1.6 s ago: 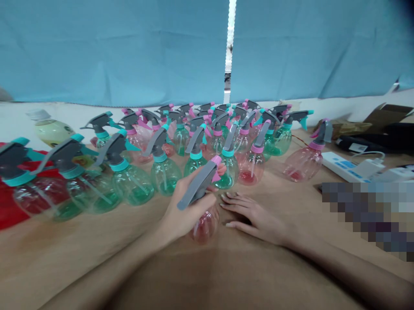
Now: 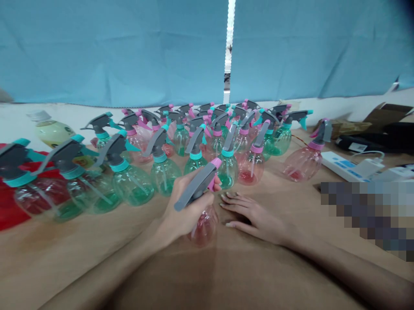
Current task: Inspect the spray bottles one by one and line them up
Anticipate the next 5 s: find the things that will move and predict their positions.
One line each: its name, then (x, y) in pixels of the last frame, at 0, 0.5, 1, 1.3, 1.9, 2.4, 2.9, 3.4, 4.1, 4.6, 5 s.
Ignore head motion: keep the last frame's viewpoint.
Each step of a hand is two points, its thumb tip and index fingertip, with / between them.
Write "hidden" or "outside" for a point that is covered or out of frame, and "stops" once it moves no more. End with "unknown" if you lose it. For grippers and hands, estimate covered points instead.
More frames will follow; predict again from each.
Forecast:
pink spray bottle: (202, 212) (203, 208) (203, 208) (203, 208) (203, 208) (203, 208) (202, 211) (200, 210) (267, 189) (285, 172) (277, 160)
left hand: (209, 194)/(219, 189) (207, 189)/(213, 184) (210, 189)/(216, 177) (209, 190)/(215, 181) (210, 190)/(215, 181) (209, 190)/(218, 179) (207, 193)/(214, 188) (209, 188)/(213, 183) (287, 175)/(288, 159) (312, 171)/(296, 142) (266, 211)/(267, 192)
right hand: (230, 228)/(219, 205) (230, 228)/(219, 206) (230, 228)/(219, 206) (230, 228)/(219, 206) (230, 228)/(220, 206) (230, 228)/(220, 206) (230, 228)/(219, 206) (229, 229)/(219, 205) (269, 222)/(269, 180) (285, 186)/(287, 172) (276, 168)/(283, 152)

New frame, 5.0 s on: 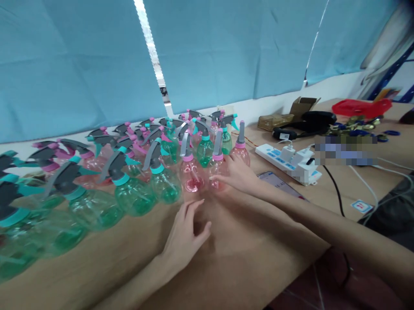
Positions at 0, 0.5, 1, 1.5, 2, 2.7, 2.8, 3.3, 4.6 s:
pink spray bottle: (240, 153) (240, 153) (240, 153) (239, 156) (247, 160) (160, 238) (147, 242) (130, 253) (118, 255)
left hand: (205, 223)/(205, 204) (204, 221)/(206, 204) (203, 194)/(201, 179) (209, 193)/(210, 179) (218, 191)/(218, 179) (164, 216)/(161, 192) (146, 221)/(147, 197) (115, 235)/(130, 210) (116, 231)/(123, 219)
right hand: (212, 177)/(218, 160) (212, 169)/(217, 155) (221, 169)/(224, 154) (233, 155)/(238, 144) (241, 152)/(247, 154) (150, 242)/(154, 237) (130, 255)/(138, 245) (134, 292)/(137, 238) (173, 245)/(165, 227)

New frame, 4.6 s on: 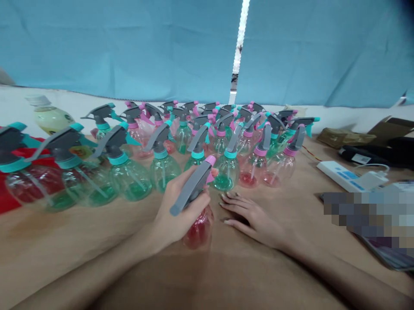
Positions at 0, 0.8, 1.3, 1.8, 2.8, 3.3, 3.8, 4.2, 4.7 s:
left hand: (206, 192)/(214, 184) (207, 190)/(217, 175) (208, 192)/(217, 175) (207, 190)/(216, 178) (202, 192)/(211, 188) (204, 190)/(216, 177) stops

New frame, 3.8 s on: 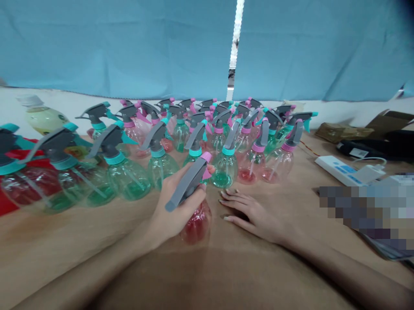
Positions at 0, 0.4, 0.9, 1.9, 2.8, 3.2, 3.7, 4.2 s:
left hand: (203, 186)/(212, 176) (202, 187)/(213, 173) (202, 186)/(213, 175) (201, 187)/(207, 188) (202, 186)/(212, 173) (204, 185)/(208, 184) (203, 185)/(207, 183) (202, 184)/(212, 174)

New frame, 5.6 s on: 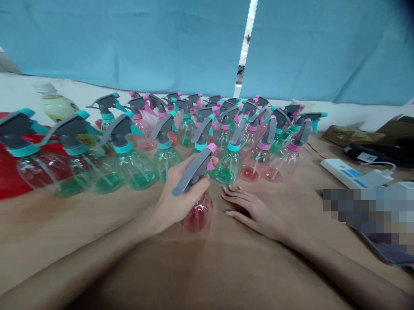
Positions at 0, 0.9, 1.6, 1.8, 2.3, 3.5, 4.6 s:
pink spray bottle: (196, 200) (196, 199) (196, 199) (196, 199) hidden (202, 199) (320, 192)
right hand: (229, 216)/(221, 198) (230, 216)/(221, 198) (230, 216)/(221, 198) (230, 215)/(221, 198) (229, 216)/(221, 199) (226, 227)/(222, 193) (308, 207)/(306, 185)

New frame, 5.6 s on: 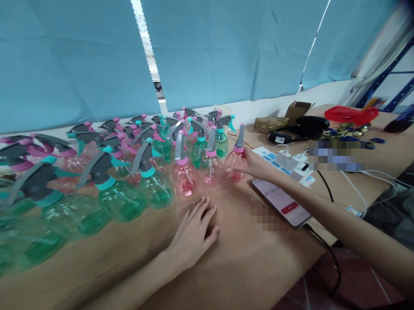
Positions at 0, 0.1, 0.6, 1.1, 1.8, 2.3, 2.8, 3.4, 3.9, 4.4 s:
left hand: (215, 228)/(215, 209) (216, 228)/(215, 209) (203, 241)/(206, 217) outside/(70, 290) outside outside outside (109, 280)/(109, 231) unknown
right hand: (229, 168)/(234, 151) (230, 171)/(237, 149) (210, 244)/(207, 213) outside/(79, 290) outside outside outside outside/(105, 261) outside/(129, 237) (161, 269)/(154, 232)

